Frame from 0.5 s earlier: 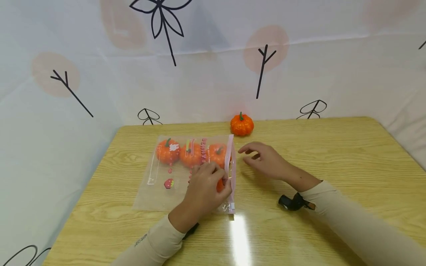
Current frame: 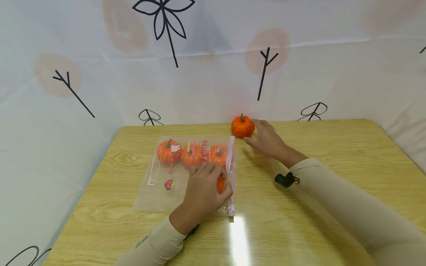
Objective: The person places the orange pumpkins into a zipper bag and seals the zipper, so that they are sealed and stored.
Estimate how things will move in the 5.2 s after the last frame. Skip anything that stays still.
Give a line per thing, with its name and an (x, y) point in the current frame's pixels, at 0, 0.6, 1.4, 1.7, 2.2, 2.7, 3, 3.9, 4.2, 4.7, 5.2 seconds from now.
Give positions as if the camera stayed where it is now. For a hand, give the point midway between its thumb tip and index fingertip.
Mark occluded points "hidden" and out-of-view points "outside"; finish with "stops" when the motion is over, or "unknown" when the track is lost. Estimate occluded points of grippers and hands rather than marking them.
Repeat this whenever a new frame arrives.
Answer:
small orange pumpkin: (242, 127) (242, 127) (245, 136) (247, 140) (248, 148) (250, 157) (250, 160) (246, 170) (244, 172) (242, 177) (239, 179)
right hand: (254, 130) (248, 126) (252, 137) (254, 140) (255, 147) (257, 157) (259, 160) (253, 172) (250, 175) (244, 179) (241, 182)

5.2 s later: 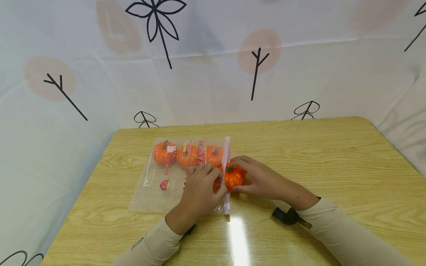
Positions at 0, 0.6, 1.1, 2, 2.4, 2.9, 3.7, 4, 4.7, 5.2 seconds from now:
small orange pumpkin: (233, 177) (230, 176) (226, 180) (218, 182) (214, 182) (211, 183) (194, 186) stops
left hand: (228, 183) (228, 183) (228, 183) (229, 184) (229, 183) (230, 184) (235, 188) stops
right hand: (236, 181) (237, 179) (238, 176) (234, 188) (232, 191) (232, 195) (238, 165) (239, 165) (239, 170) (239, 176)

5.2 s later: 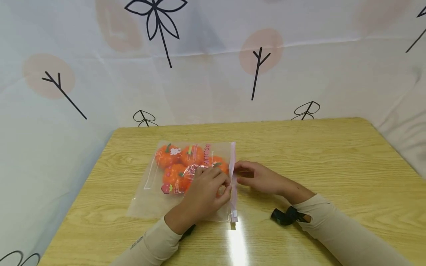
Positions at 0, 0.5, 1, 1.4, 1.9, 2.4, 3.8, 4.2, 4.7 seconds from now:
left hand: (235, 188) (234, 187) (235, 188) (235, 187) (233, 186) (228, 185) (241, 196) (238, 190) (239, 190)
right hand: (239, 176) (239, 176) (239, 177) (239, 177) (248, 176) (244, 199) (243, 188) (242, 189) (242, 191)

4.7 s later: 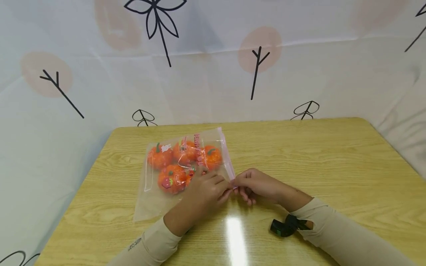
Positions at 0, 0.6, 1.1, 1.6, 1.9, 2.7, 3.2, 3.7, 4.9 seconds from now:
clear zipper bag with pink seal: (186, 174) (186, 173) (185, 174) (185, 173) (185, 173) (186, 174) (188, 176) (192, 178) (200, 180)
left hand: (237, 188) (236, 190) (234, 191) (234, 192) (235, 192) (237, 194) (239, 198) (243, 205) (247, 214)
right hand: (240, 190) (239, 190) (238, 192) (238, 190) (238, 190) (240, 185) (241, 181) (243, 176) (247, 169)

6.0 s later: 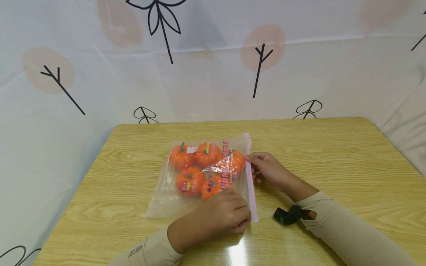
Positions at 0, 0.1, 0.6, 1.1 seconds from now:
clear zipper bag with pink seal: (205, 178) (205, 178) (208, 179) (213, 183)
left hand: (252, 220) (252, 220) (254, 224) (258, 231)
right hand: (252, 162) (252, 161) (256, 157) (262, 153)

